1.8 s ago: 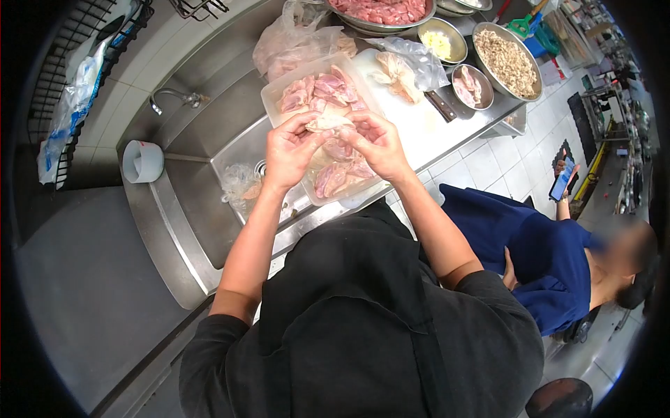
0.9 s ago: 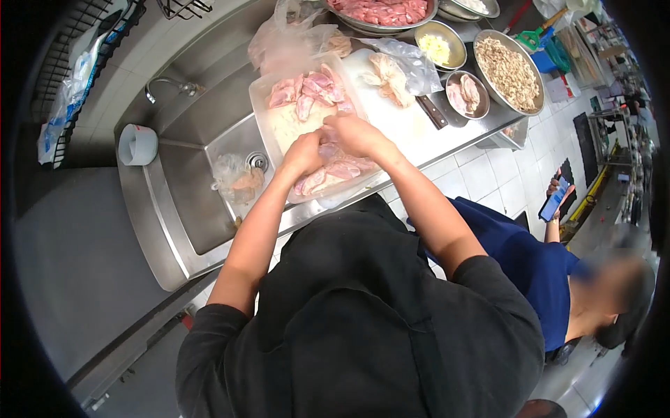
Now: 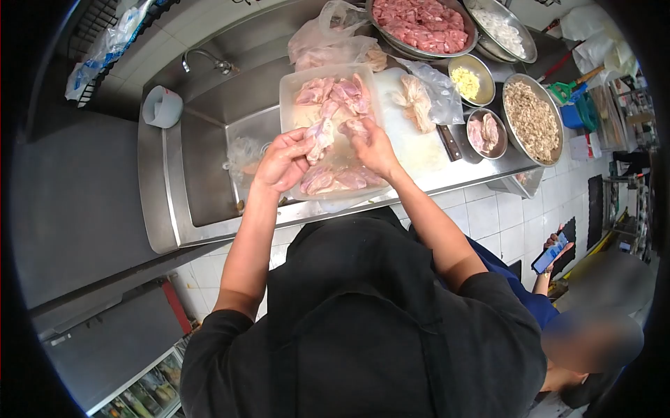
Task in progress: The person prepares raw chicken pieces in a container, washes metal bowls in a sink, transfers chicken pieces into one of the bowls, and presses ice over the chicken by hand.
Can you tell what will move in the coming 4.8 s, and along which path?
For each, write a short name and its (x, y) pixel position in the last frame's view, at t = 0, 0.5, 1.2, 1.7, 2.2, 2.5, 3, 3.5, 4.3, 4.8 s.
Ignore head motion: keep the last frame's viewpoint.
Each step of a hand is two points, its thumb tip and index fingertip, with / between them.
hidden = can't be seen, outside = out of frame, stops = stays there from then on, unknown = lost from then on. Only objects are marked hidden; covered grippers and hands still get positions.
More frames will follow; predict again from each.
raw chicken piece: (319, 140) (344, 327) (335, 157) (323, 140) (310, 133) (316, 134) (315, 129) (312, 131) (321, 153) (311, 151)
raw chicken piece: (354, 129) (367, 130) (359, 140) (351, 126) (344, 137) (337, 137) (350, 133) (344, 139) (353, 138) hidden
left hand: (313, 140)/(322, 131) (295, 303)/(334, 272) (339, 168)/(339, 155) (311, 141)/(314, 125) (298, 139)/(290, 133) (297, 129)/(306, 129) (297, 126)/(307, 122) (297, 125)/(305, 122) (317, 153)/(319, 143) (316, 103)/(325, 84)
right hand: (352, 136)/(352, 126) (363, 135)/(359, 125) (366, 136)/(359, 132) (352, 132)/(352, 125) (359, 135)/(349, 134) (351, 139)/(335, 134) (360, 138)/(340, 132) (358, 140)/(346, 136) (354, 143)/(354, 138) (347, 108)/(346, 94)

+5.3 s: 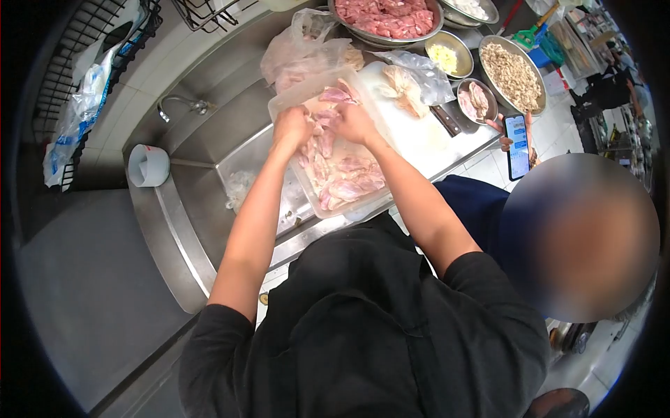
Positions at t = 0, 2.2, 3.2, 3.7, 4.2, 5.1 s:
raw chicken piece: (330, 118) (346, 338) hidden hidden hidden hidden
raw chicken piece: (312, 125) (305, 145) hidden hidden hidden hidden
raw chicken piece: hidden hidden hidden (335, 119) (413, 358) hidden
left hand: (312, 127)/(307, 111) (311, 149)/(303, 136) (333, 137)/(324, 134) (343, 151)/(341, 145) (319, 147)/(317, 146) (321, 150)/(316, 149)
right hand: (337, 121)/(336, 115) (384, 323)/(317, 283) (334, 107)/(337, 94) (331, 131)/(333, 110) (531, 159)/(496, 132) (341, 96)/(344, 80)

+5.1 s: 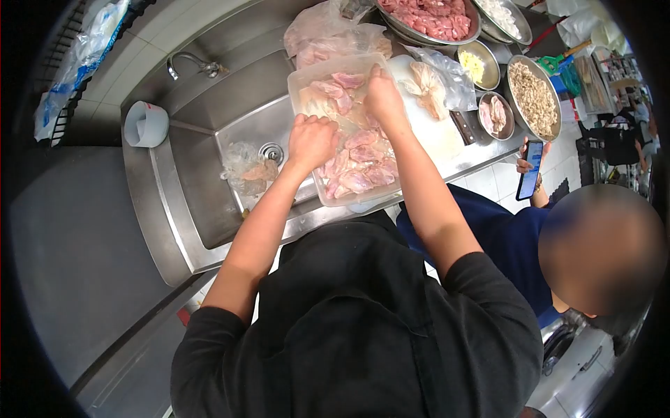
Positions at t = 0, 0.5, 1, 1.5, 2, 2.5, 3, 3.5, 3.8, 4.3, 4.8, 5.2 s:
raw chicken piece: hidden hidden (359, 113) (359, 117) (383, 254) (409, 368) (358, 157) (355, 152) (348, 151) (332, 148) hidden hidden
left hand: (337, 135)/(332, 133) (336, 136)/(332, 131) (339, 132)/(350, 116) (352, 128)/(357, 101) (355, 222)/(327, 212) (333, 360)/(334, 378) (333, 172)/(338, 157) (332, 162)/(337, 152) (336, 165)/(334, 147) (326, 155)/(329, 144) (341, 167)/(350, 157) (327, 136)/(332, 133)
right hand: (367, 83)/(374, 67) (359, 97)/(371, 91) (384, 117)/(380, 92) (385, 109)/(374, 104) (401, 109)/(389, 113) (385, 122)/(381, 122) (377, 125)/(373, 120) (371, 159)/(361, 137) (372, 152)/(360, 143) (401, 113)/(394, 108) (370, 130)/(355, 121) (381, 125)/(380, 115)

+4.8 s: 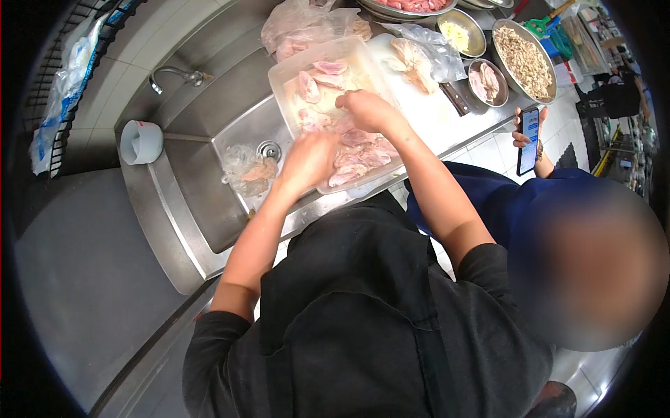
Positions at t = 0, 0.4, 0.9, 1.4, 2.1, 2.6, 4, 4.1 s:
clear plastic bag: (440, 52) (440, 52) (440, 52) (434, 45) (420, 44) (356, 50) (254, 67) (260, 59)
left hand: (331, 153)/(339, 141) (315, 125)/(320, 121) (317, 112)/(315, 106) (312, 113)/(309, 102) (332, 119)/(332, 110) (348, 90)/(342, 76) (226, 93)/(206, 62) (238, 90)/(213, 57)
right hand: (358, 113)/(341, 106) (369, 106)/(367, 96) (369, 113)/(373, 106) (454, 65)/(467, 60) (436, 58)/(441, 64) (379, 56)/(382, 69) (362, 90)/(366, 80) (365, 91)/(369, 75)

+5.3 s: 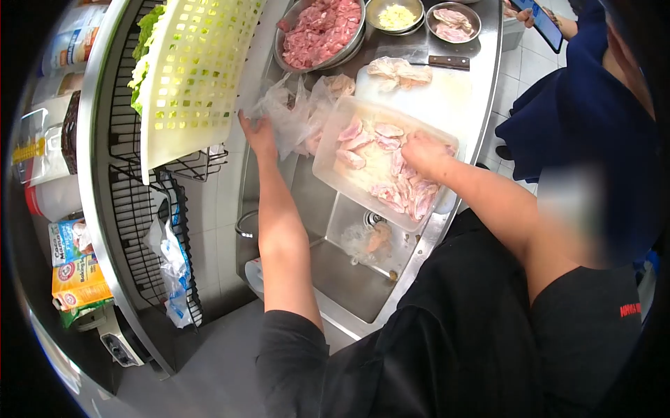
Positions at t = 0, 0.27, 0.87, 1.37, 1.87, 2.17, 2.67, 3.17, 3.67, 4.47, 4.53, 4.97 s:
left hand: (268, 115)/(241, 112) (277, 127)/(257, 122) (285, 178)/(283, 177) (282, 204)/(282, 200) (279, 228)/(276, 224) (284, 227)/(283, 217) (279, 221)/(279, 211) (295, 217)/(299, 217) (265, 194)/(273, 197) (379, 248)/(369, 250) (386, 251)/(374, 252) (485, 279)/(478, 269)
right hand: (415, 158)/(415, 156) (412, 145)/(408, 139) (383, 148)/(377, 140) (319, 219)/(318, 218) (277, 231)/(278, 231) (280, 232)/(283, 229) (281, 231)/(284, 228) (295, 227)/(307, 224) (357, 261)/(356, 257) (483, 276)/(482, 271) (511, 271)/(511, 266) (587, 271)/(586, 268)

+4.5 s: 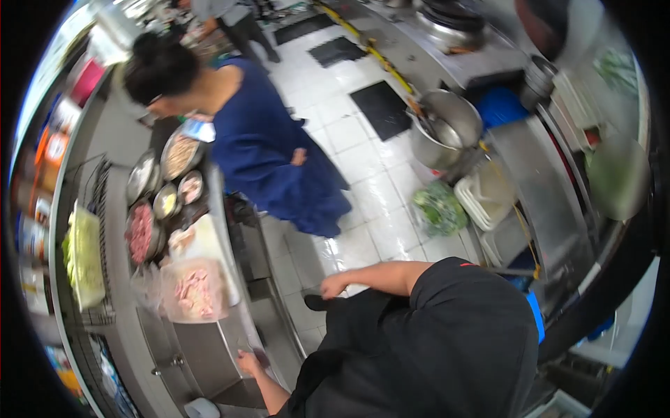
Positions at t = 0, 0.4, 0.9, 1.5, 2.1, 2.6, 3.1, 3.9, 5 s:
left hand: (242, 348)/(241, 355) (324, 320)/(312, 318) (366, 269)/(363, 271) (369, 191)/(368, 200) (304, 108)/(304, 117) (246, 67)/(244, 71) (230, 76)/(232, 81) (171, 66)/(172, 69) (139, 94)/(139, 96)
right hand: (329, 299)/(332, 296) (426, 226)/(428, 225) (372, 140)/(378, 140) (380, 94)/(385, 96) (295, 41)/(297, 42) (333, 30)/(336, 31) (262, 37)/(264, 38) (203, 14)/(206, 12) (171, 41)/(171, 41)

